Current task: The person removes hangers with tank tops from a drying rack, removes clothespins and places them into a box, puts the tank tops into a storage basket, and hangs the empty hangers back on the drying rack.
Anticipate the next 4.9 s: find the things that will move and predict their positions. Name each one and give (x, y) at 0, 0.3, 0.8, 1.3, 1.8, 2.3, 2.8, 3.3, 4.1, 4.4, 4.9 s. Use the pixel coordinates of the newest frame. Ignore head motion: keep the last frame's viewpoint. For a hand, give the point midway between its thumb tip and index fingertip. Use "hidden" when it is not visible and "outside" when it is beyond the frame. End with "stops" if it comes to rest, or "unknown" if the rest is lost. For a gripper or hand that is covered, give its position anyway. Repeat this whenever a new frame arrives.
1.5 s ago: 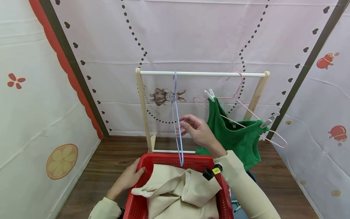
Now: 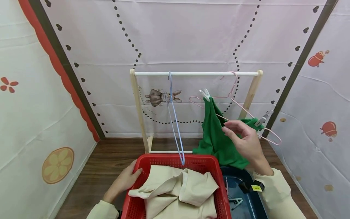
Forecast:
pink wire hanger: (231, 107) (231, 107) (231, 107) (231, 107) (232, 107) (232, 107) (232, 107) (232, 105) (233, 98) (234, 96) (230, 99)
white clothespin: (206, 95) (206, 95) (206, 95) (206, 95) (206, 95) (206, 95) (206, 95) (206, 93) (205, 84) (204, 82) (202, 85)
light gray clothespin: (262, 120) (262, 120) (262, 120) (262, 120) (263, 120) (262, 121) (262, 121) (263, 119) (269, 112) stops
right hand: (217, 127) (230, 126) (254, 123) (267, 120) (250, 123) (247, 127) (247, 128) (249, 125) (253, 119) stops

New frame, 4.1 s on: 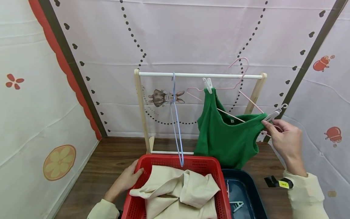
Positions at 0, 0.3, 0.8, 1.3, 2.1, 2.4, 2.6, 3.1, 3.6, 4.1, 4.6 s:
pink wire hanger: (237, 100) (237, 98) (234, 101) (232, 103) (244, 96) (246, 97) (248, 98) (246, 99) (236, 106) (234, 107) (238, 105)
green tank top: (227, 137) (227, 136) (227, 138) (225, 139) (228, 137) (229, 138) (230, 139) (228, 142) (215, 148) (207, 149) (205, 153)
white clothespin: (208, 85) (208, 84) (206, 87) (200, 89) (205, 75) (206, 76) (206, 77) (201, 76) (187, 82) (182, 76) (183, 64)
light gray clothespin: (273, 115) (275, 114) (274, 116) (276, 118) (294, 117) (297, 118) (301, 119) (303, 121) (291, 124) (291, 127) (295, 130)
right hand: (257, 122) (259, 121) (257, 123) (258, 126) (271, 124) (275, 126) (276, 128) (278, 129) (268, 136) (268, 140) (273, 143)

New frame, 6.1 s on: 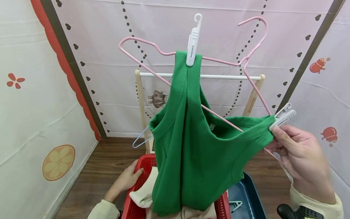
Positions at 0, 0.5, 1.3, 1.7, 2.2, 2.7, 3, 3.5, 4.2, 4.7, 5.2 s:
pink wire hanger: (235, 86) (231, 89) (222, 105) (214, 117) (207, 129) (201, 137) (198, 143) (192, 151) (187, 150) (184, 151) (184, 151)
green tank top: (199, 153) (198, 153) (195, 165) (194, 173) (192, 178) (190, 183) (190, 187) (188, 190) (187, 189) stops
white clothespin: (193, 44) (191, 51) (185, 79) (175, 94) (171, 109) (168, 120) (165, 128) (160, 142) (160, 142) stops
light gray clothespin: (282, 119) (277, 117) (264, 130) (256, 136) (246, 143) (241, 149) (237, 151) (227, 156) (219, 154) (215, 154) (214, 154)
right hand: (261, 129) (256, 127) (246, 140) (239, 146) (232, 152) (228, 157) (225, 160) (217, 164) (209, 163) (206, 163) (204, 163)

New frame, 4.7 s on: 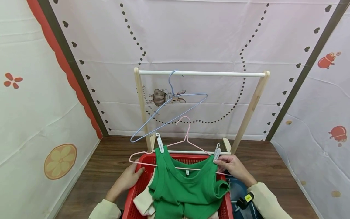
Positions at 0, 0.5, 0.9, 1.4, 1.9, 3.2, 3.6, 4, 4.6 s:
white clothespin: (160, 144) (160, 143) (159, 143) (160, 144) (159, 145) (158, 148) (157, 150) (157, 151) (157, 153)
left hand: (138, 162) (138, 162) (138, 165) (130, 168) (137, 158) (154, 145) (153, 145) (152, 150) (152, 151)

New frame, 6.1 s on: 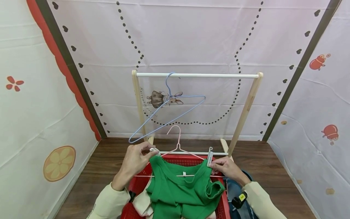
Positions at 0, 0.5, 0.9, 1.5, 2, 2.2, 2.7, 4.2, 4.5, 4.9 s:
green tank top: (183, 191) (183, 191) (183, 191) (184, 193) (185, 196) (186, 198) (183, 199) (178, 187) stops
white clothespin: (155, 151) (162, 151) (167, 155) (184, 163) (197, 170) (204, 172) (213, 176) (226, 188) (228, 190) (229, 191)
left hand: (151, 151) (157, 151) (163, 153) (178, 161) (191, 168) (197, 170) (207, 174) (219, 187) (221, 188) (223, 190)

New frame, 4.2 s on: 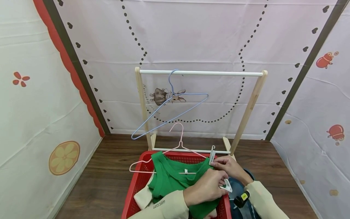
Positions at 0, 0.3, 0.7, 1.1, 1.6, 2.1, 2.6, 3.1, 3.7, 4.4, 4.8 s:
green tank top: (179, 184) (179, 184) (180, 185) (180, 185) (180, 185) (181, 184) (181, 185) (181, 185) (180, 184) (186, 195) (186, 191)
white clothespin: (227, 186) (229, 188) (231, 190) (230, 190) (231, 190) (231, 190) (232, 189) (237, 193) hidden hidden hidden
left hand: (221, 185) (223, 186) (224, 188) (225, 188) (225, 188) (226, 189) (227, 189) (226, 189) (224, 186) (204, 170) (187, 159)

